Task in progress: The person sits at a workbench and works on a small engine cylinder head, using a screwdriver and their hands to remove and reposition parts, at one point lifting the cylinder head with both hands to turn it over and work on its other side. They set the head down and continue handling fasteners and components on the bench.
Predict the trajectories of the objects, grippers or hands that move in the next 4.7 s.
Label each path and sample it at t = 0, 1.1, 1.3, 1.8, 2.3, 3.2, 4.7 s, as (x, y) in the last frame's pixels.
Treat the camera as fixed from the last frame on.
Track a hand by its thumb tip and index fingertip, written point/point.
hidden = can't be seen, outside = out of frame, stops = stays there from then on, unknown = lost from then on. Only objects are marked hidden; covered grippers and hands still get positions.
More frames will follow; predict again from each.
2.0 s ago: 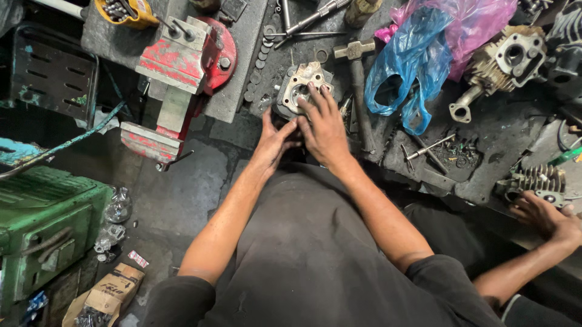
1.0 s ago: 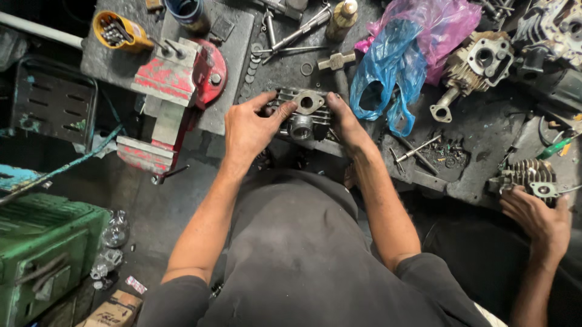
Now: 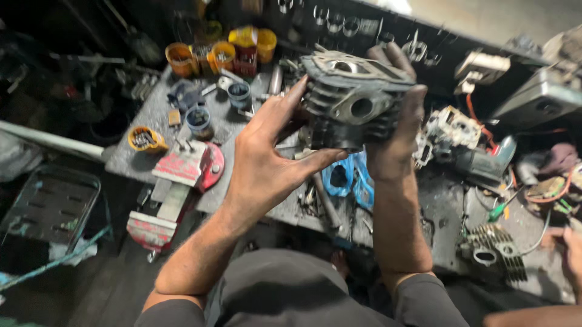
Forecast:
small engine cylinder head: (355, 100) (487, 82) (473, 85) (459, 79) (441, 83) (438, 85) (416, 93)
left hand: (341, 157)/(307, 75) (447, 170)/outside (433, 166)/outside (435, 128)/outside (397, 148)/(521, 32) (407, 149)/(514, 3) (391, 159)/(462, 8)
right hand: (429, 93)/(394, 53) outside (572, 96)/outside (527, 73)/(550, 16) (514, 81)/(533, 26) (513, 85)/(518, 33) (474, 93)/(488, 44)

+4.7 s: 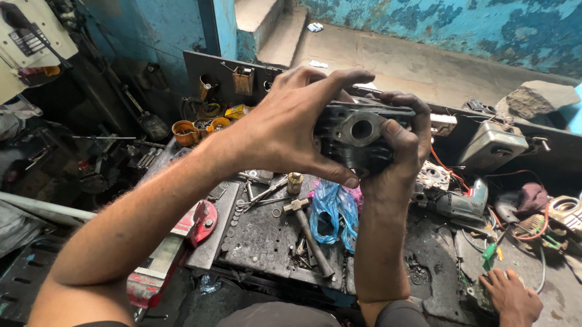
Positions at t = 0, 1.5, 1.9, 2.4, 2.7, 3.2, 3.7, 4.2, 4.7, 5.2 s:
small engine cylinder head: (361, 136) (266, 238) (265, 240) (268, 239) (272, 241) (268, 241) (269, 239) (277, 231) (295, 237) (302, 239)
left hand: (345, 185)/(368, 77) (259, 248)/(239, 243) (256, 256)/(246, 268) (259, 257)/(257, 264) (260, 255)/(257, 264) (274, 271)/(234, 247) (281, 270)/(251, 237) (283, 288)/(248, 218) (292, 304)/(259, 221) (304, 298)/(263, 230)
right hand: (392, 129)/(397, 98) (275, 254)/(277, 229) (269, 247)/(266, 238) (269, 249)/(269, 237) (342, 181)/(347, 173) (300, 220)/(295, 217) (285, 219)/(282, 216) (307, 226)/(304, 208) (320, 247)/(320, 216) (332, 250)/(330, 227)

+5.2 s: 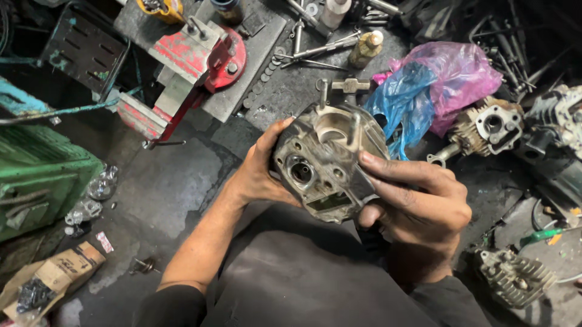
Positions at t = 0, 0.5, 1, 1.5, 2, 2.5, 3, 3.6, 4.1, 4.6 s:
small engine cylinder head: (327, 162) (322, 125) (299, 113) (299, 113) (302, 111) (301, 107) (299, 104) (300, 104) (292, 106) (292, 106)
small square of sandpaper: (254, 22) (254, 22) (254, 22) (254, 22) (254, 22) (254, 22) (254, 22) (254, 22) (254, 22) (267, 26)
left hand: (305, 206)/(284, 124) (286, 168)/(297, 115) (294, 148)/(285, 87) (292, 154)/(287, 93) (290, 157)/(286, 98) (292, 158)/(287, 97) (294, 157)/(288, 96) (294, 156)/(288, 95) (287, 145)/(284, 97) (228, 150)/(234, 119)
right hand: (353, 214)/(371, 177) (359, 152)/(368, 136) (330, 126)/(334, 114) (322, 131)/(334, 119) (284, 145)/(295, 121) (291, 149)/(299, 124) (301, 144)/(301, 128) (298, 160)/(308, 130) (310, 101)/(272, 67) (293, 44)/(286, 41)

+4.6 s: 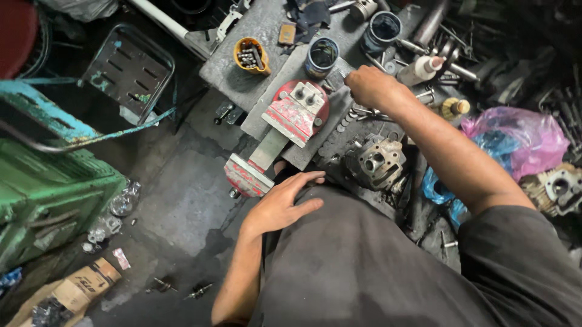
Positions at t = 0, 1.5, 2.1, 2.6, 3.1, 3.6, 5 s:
small engine cylinder head: (376, 162) (376, 162) (376, 162) (376, 162) (375, 162) (370, 165) (362, 165)
small square of sandpaper: (338, 76) (309, 96) stops
left hand: (322, 206)/(324, 175) (298, 183)/(293, 175) (295, 181)/(290, 180) (350, 194)/(337, 153) (363, 181)/(341, 140) (337, 184)/(335, 144) (348, 151)/(335, 135)
right hand: (360, 93)/(351, 88) (320, 69)/(311, 59) (359, 9)/outside (400, 149)/(406, 133) (373, 170)/(392, 146) (373, 197)/(378, 185) (382, 173)/(359, 172)

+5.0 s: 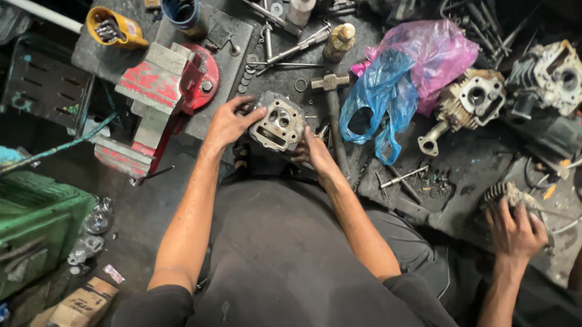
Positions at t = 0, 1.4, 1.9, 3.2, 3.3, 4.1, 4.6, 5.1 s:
small engine cylinder head: (277, 123) (133, 125) (151, 119) (134, 115) (137, 117) (147, 117) stops
metal vise handle: (153, 174) (153, 174) (153, 174) (195, 185) (197, 185) (162, 190) (111, 197) (182, 174)
left hand: (263, 112)/(252, 99) (123, 99)/(110, 81) (125, 121)/(118, 105) (197, 185)/(203, 167) (198, 198)/(204, 181) (169, 198)/(171, 177) (138, 211)/(135, 194) (207, 162)/(215, 157)
right hand: (309, 128)/(292, 134) (183, 137)/(196, 121) (188, 128)/(191, 126) (175, 118)/(178, 109) (177, 122)/(188, 106) (184, 119)/(186, 114) (184, 120)/(188, 110) (186, 122)/(189, 111)

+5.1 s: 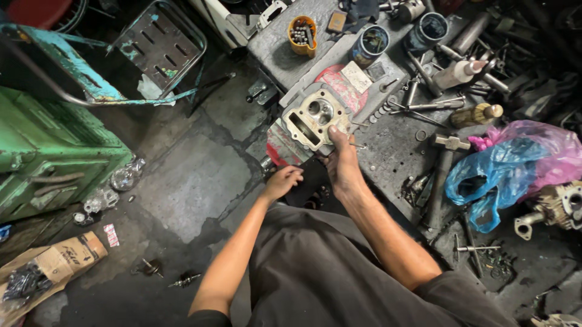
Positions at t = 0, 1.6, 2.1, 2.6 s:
small engine cylinder head: (316, 118) (342, 125) stops
metal vise handle: (277, 170) hidden hidden (231, 146)
right hand: (334, 130)/(329, 121) (320, 125)/(332, 107) outside/(514, 306) outside

